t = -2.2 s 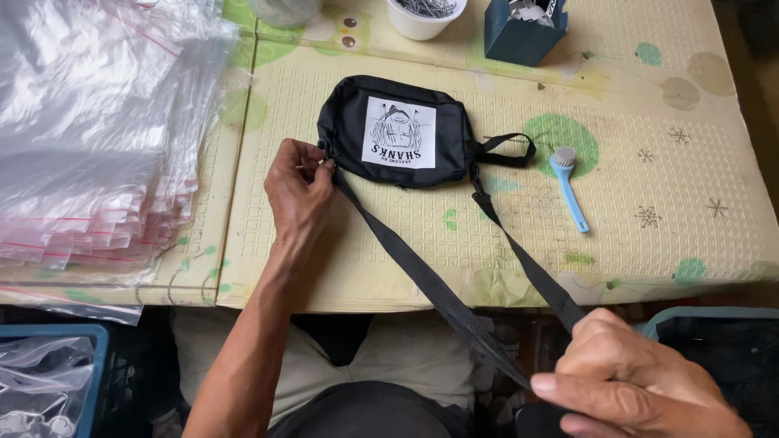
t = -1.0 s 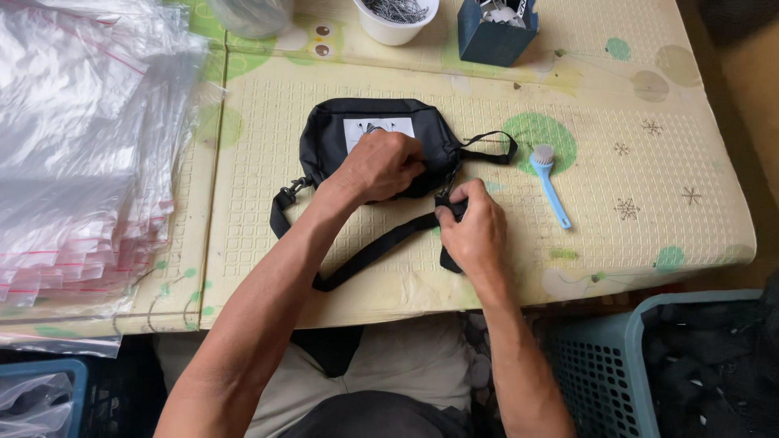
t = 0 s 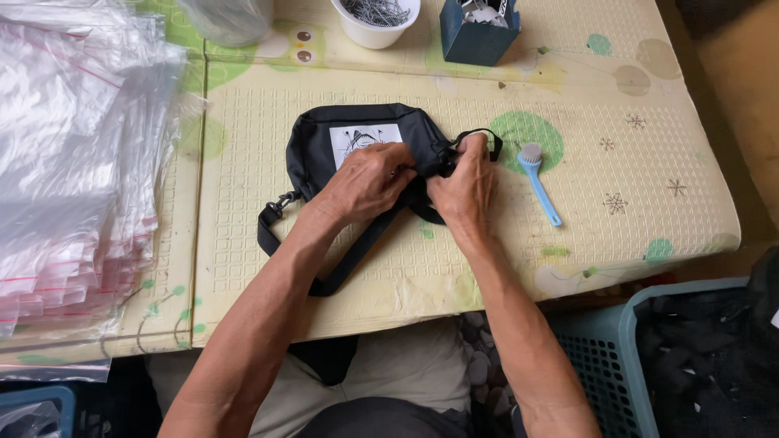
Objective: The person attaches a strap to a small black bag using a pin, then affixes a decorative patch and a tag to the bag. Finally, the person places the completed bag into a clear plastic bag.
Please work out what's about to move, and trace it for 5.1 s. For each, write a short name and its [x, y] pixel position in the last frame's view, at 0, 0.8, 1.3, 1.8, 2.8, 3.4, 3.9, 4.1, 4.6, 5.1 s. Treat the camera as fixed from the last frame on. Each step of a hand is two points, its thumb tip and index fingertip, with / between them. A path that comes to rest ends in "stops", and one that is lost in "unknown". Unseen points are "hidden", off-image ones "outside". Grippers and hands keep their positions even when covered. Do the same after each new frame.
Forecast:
black shoulder strap: [351, 258] [352, 265] [350, 268] [348, 268] [348, 281] [347, 275] [345, 244] [351, 250] [360, 259] [361, 253]
left hand: [409, 169]/[412, 170] [406, 165]/[406, 164] [405, 167]/[404, 167] [403, 164]/[403, 167] [408, 168]/[407, 170] [410, 173]/[408, 174] [412, 180]/[412, 181] [412, 176]/[408, 177] [423, 185]/[418, 178] [428, 184]/[423, 180]
right hand: [434, 162]/[462, 153] [431, 165]/[448, 156] [435, 194]/[454, 181] [425, 175]/[432, 176] [426, 182]/[433, 181] [415, 191]/[425, 176] [438, 166]/[460, 156] [439, 165]/[455, 160] [441, 176]/[467, 153] [438, 152]/[456, 125]

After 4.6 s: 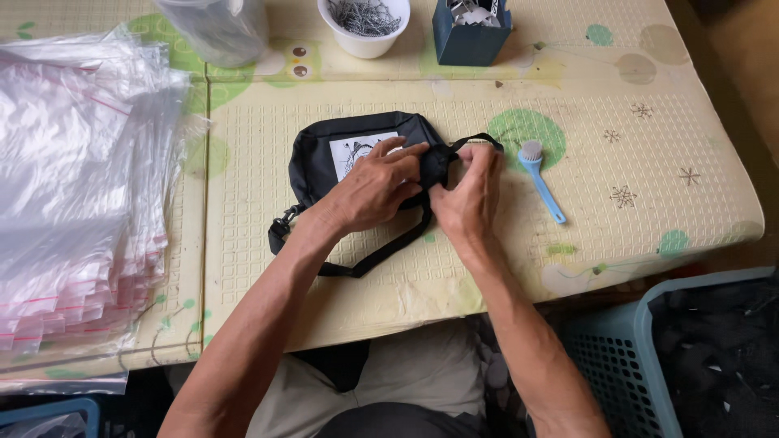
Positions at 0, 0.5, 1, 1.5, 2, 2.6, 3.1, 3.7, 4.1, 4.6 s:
black shoulder strap: [363, 266] [363, 260] [366, 263] [401, 224] [396, 219] [406, 212] [384, 231] [381, 235] [350, 250] [337, 253]
left hand: [420, 189]/[415, 184] [425, 188]/[420, 185] [427, 178]/[423, 177] [429, 187]/[423, 183] [429, 185]/[421, 184] [433, 179]/[429, 180] [416, 179]/[437, 166] [421, 182]/[437, 170] [358, 162]/[347, 147] [313, 209]/[282, 200]
right hand: [439, 180]/[463, 156] [435, 156]/[451, 128] [383, 207]/[426, 194] [443, 192]/[453, 191] [450, 158]/[455, 140] [456, 177]/[460, 177] [451, 178]/[457, 179] [442, 195]/[468, 181] [363, 230]/[360, 235] [350, 264]/[361, 263]

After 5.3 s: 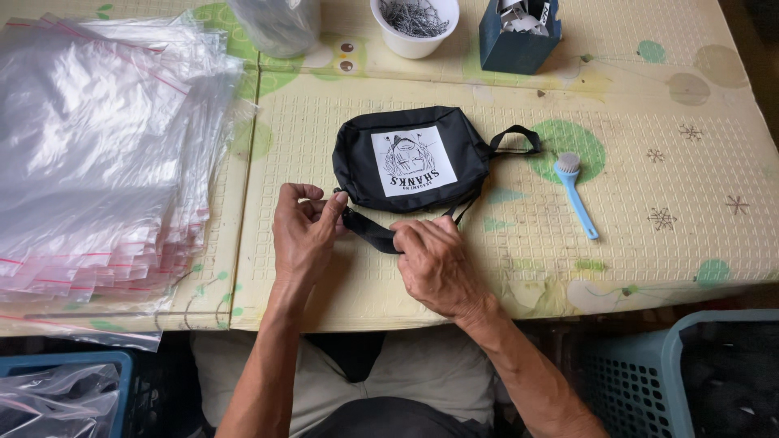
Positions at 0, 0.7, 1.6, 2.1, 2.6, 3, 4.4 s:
black shoulder strap: [380, 237] [379, 235] [405, 223] [409, 225] [416, 226] [458, 231] [434, 248]
left hand: [343, 192]/[320, 194] [341, 191]/[319, 196] [336, 192]/[322, 202] [336, 193]/[326, 206] [338, 200]/[323, 205] [455, 206]/[453, 188] [465, 191]/[461, 189]
right hand: [404, 247]/[399, 250] [403, 248]/[399, 252] [441, 233]/[442, 223] [460, 235]/[473, 230] [488, 208]/[484, 206] [476, 201]/[481, 208] [496, 182]/[497, 181]

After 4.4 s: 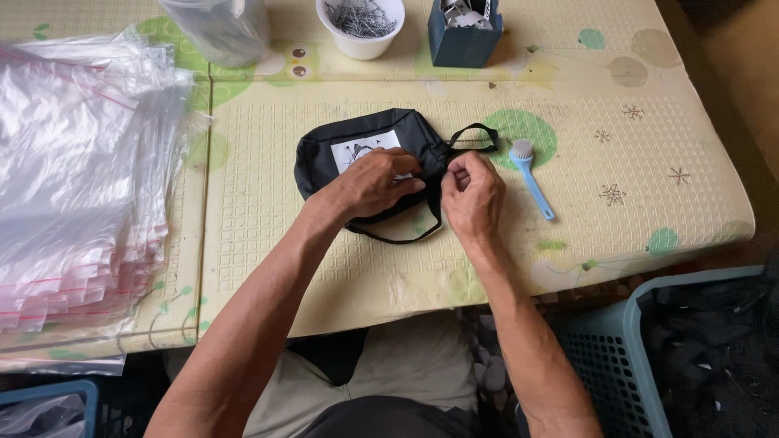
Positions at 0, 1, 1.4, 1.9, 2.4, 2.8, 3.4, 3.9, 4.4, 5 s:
black shoulder strap: [399, 241] [380, 242] [393, 243] [399, 242] [396, 242] [402, 223] stops
left hand: [423, 183]/[420, 181] [407, 176]/[420, 178] [417, 183]/[422, 181] [413, 194]/[415, 184] [409, 180]/[415, 175] [406, 182]/[413, 177] [410, 186]/[416, 180] [409, 188]/[417, 181] [414, 187]/[416, 180] [417, 187]/[418, 179]
right hand: [453, 172]/[454, 170] [393, 213]/[401, 214] [430, 196]/[438, 196] [449, 185]/[451, 179] [428, 194]/[453, 170] [451, 188]/[455, 178] [446, 169]/[448, 162] [449, 175]/[443, 167] [444, 169]/[442, 164] [449, 170]/[455, 157]

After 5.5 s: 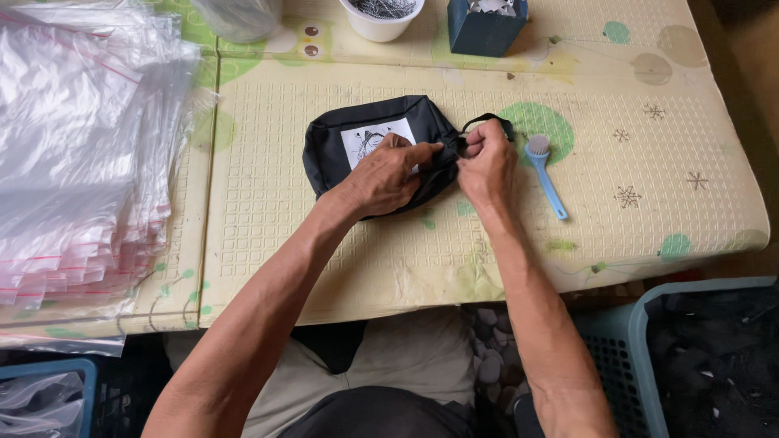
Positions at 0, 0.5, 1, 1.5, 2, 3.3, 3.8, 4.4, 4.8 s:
left hand: [423, 179]/[428, 171] [426, 178]/[430, 172] [430, 181]/[430, 170] [433, 182]/[430, 173] [443, 177]/[433, 178] [429, 179]/[434, 178] [432, 174]/[435, 176] [433, 175]/[437, 172] [432, 185]/[433, 174]
right hand: [454, 149]/[471, 143] [461, 180]/[468, 170] [467, 161]/[465, 165] [462, 169]/[467, 163] [470, 170]/[474, 162] [461, 168]/[460, 163] [462, 168]/[454, 163] [448, 185]/[457, 177] [453, 177]/[459, 180]

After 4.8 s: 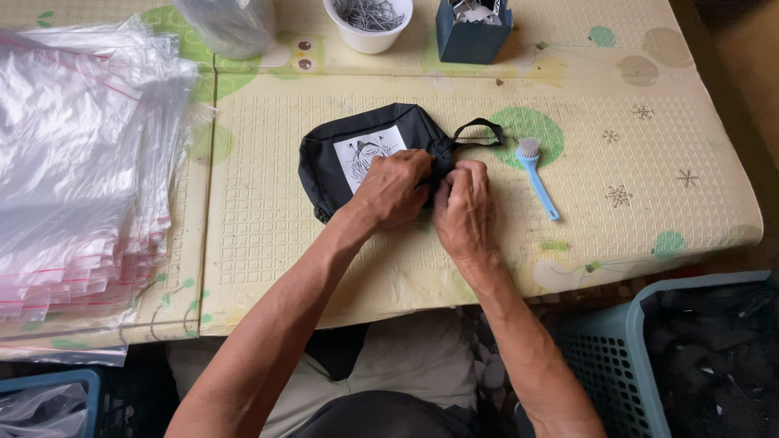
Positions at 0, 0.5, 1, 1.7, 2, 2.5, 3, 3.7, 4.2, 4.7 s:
left hand: [423, 190]/[424, 179] [425, 184]/[426, 177] [423, 188]/[427, 178] [429, 163]/[428, 167] [429, 167]/[429, 169] [432, 189]/[432, 185] [431, 194]/[430, 197] [408, 214]/[423, 193] [418, 190]/[418, 188] [420, 196]/[418, 182]
right hand: [444, 182]/[449, 184] [447, 180]/[453, 183] [449, 179]/[454, 181] [443, 186]/[445, 190] [440, 189]/[442, 193] [448, 183]/[451, 185] [456, 178]/[460, 175] [433, 196]/[437, 183] [432, 194]/[436, 189] [428, 184]/[440, 173]

